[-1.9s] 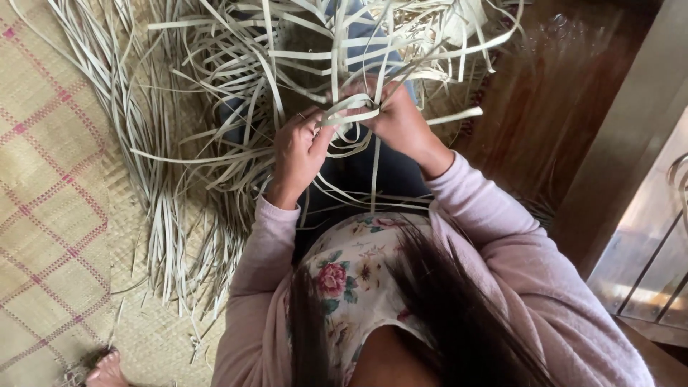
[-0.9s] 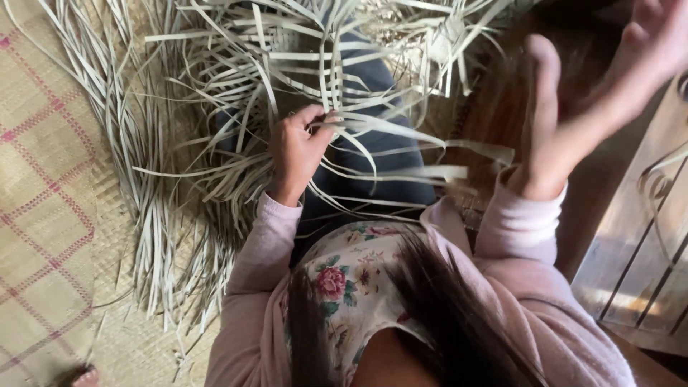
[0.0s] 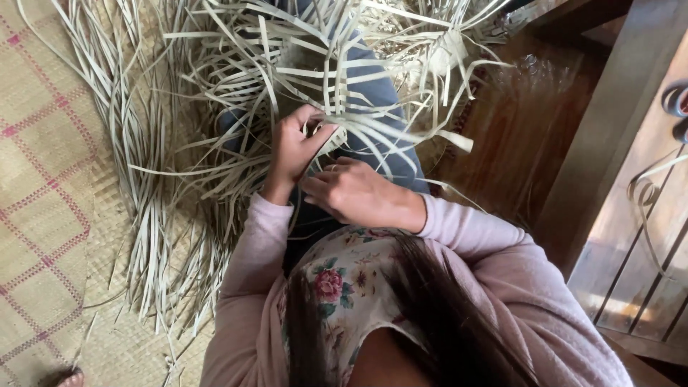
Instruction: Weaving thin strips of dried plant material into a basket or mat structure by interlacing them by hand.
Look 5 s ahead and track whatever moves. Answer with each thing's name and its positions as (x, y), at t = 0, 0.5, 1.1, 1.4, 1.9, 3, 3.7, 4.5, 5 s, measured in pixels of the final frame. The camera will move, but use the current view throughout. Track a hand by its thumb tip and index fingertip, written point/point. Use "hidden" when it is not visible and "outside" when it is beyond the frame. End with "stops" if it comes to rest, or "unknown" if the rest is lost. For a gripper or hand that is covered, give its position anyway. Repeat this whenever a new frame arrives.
partly woven palm-strip basket: (305, 75) (298, 86) (291, 86) (295, 85) (292, 87) (307, 85) (311, 85) (310, 84) (318, 84)
left hand: (336, 126)/(331, 120) (255, 168)/(258, 158) (288, 138)/(278, 110) (297, 128)/(289, 133) (294, 142)/(296, 151) (312, 145)/(316, 151) (324, 139)/(320, 147) (325, 136)/(321, 148) (342, 136)/(332, 151)
right hand: (310, 190)/(316, 189) (298, 181)/(298, 169) (306, 142)/(320, 140) (316, 141)/(317, 130) (311, 146)/(316, 144) (332, 169)/(328, 168) (333, 130)/(324, 117) (345, 145)/(353, 152) (346, 135)/(350, 134)

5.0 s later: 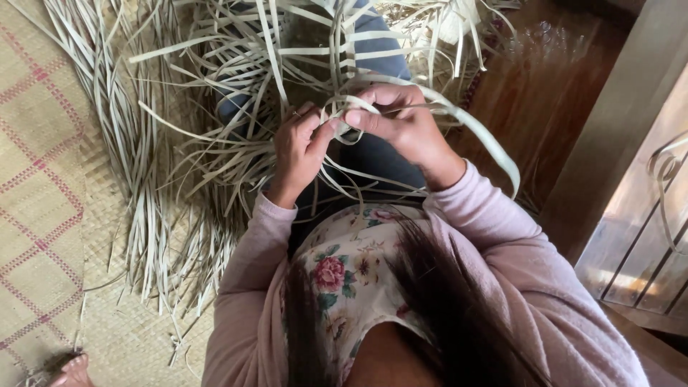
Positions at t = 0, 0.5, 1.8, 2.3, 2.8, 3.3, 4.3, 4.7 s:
left hand: (338, 120)/(328, 136) (327, 118)/(325, 131) (341, 135)/(336, 133) (333, 124)/(331, 129) (335, 114)/(326, 124) (339, 121)/(333, 124) (336, 117)/(335, 113) (339, 141)/(328, 136)
right hand: (342, 119)/(346, 119) (341, 130)/(351, 129) (352, 105)/(347, 90) (344, 112)/(344, 101) (362, 121)/(367, 120) (358, 116)/(351, 135) (345, 105)/(343, 98) (347, 106)/(345, 97)

